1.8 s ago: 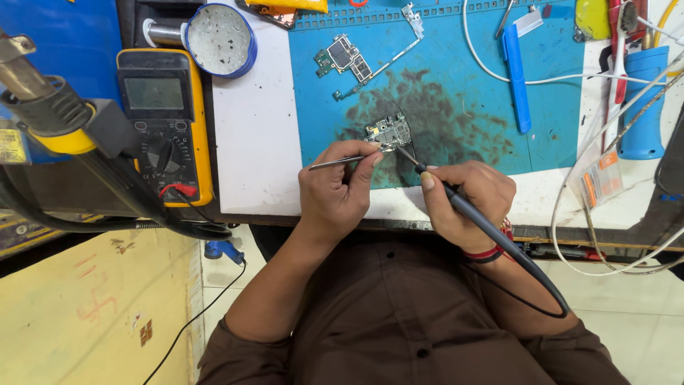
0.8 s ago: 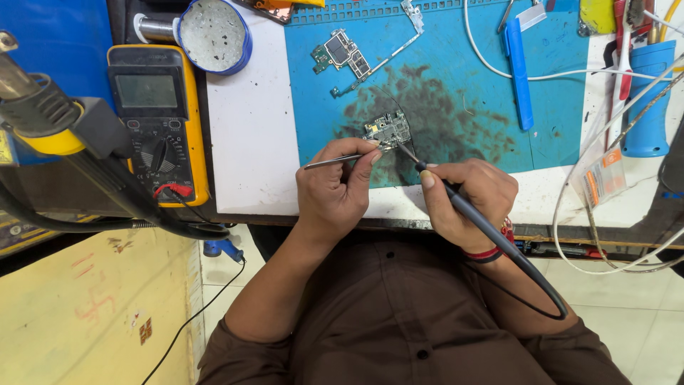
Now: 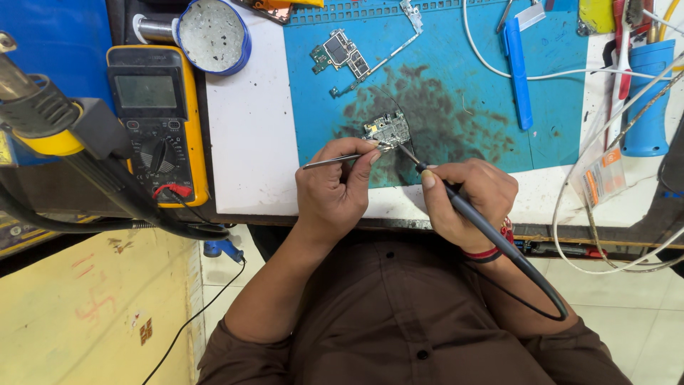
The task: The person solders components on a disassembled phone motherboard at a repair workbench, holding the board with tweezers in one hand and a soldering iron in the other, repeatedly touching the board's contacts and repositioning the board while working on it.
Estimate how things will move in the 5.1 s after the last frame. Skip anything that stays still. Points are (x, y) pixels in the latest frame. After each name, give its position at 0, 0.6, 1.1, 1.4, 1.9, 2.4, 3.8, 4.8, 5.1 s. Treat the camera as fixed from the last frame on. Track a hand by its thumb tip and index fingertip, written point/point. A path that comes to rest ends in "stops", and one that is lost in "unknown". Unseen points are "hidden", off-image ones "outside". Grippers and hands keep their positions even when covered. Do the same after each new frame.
right hand: (427, 169)/(437, 172) (424, 169)/(434, 168) (423, 172)/(433, 171) (422, 171)/(431, 170) (427, 170)/(439, 167) (430, 173)/(438, 171) (425, 166)/(442, 154) (421, 174)/(429, 169) (423, 175)/(431, 172)

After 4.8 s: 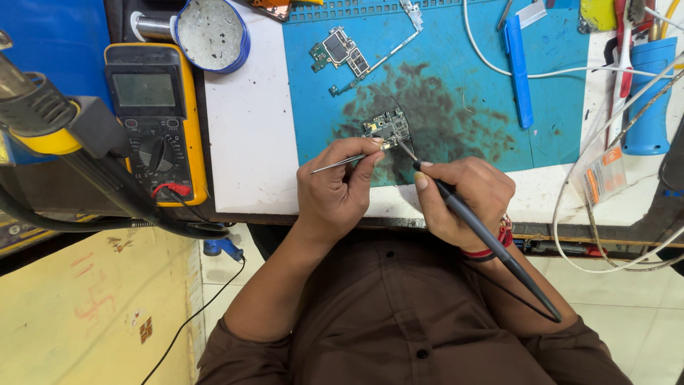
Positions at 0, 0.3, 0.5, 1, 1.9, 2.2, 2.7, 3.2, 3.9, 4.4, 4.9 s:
black soldering iron: (460, 207) (458, 207) (461, 207) (459, 207) (455, 207) (454, 207) (461, 201) (480, 200) (477, 199) (486, 201) (483, 198)
left hand: (378, 153)/(373, 145) (379, 153)/(371, 145) (380, 152)/(372, 144) (379, 153)/(372, 145) (379, 153)/(372, 145) (379, 153)/(372, 145) (378, 153)/(372, 145) (382, 148)/(377, 140) (384, 147)/(378, 139) (383, 149)/(378, 141) (389, 147)/(388, 139)
right hand: (421, 172)/(430, 168) (423, 173)/(431, 171) (426, 172)/(436, 170) (424, 172)/(435, 173) (421, 173)/(433, 173) (421, 172)/(432, 170) (430, 166)/(445, 159) (445, 162)/(450, 164) (441, 158)/(446, 164) (451, 162)/(454, 162) (445, 162)/(452, 164)

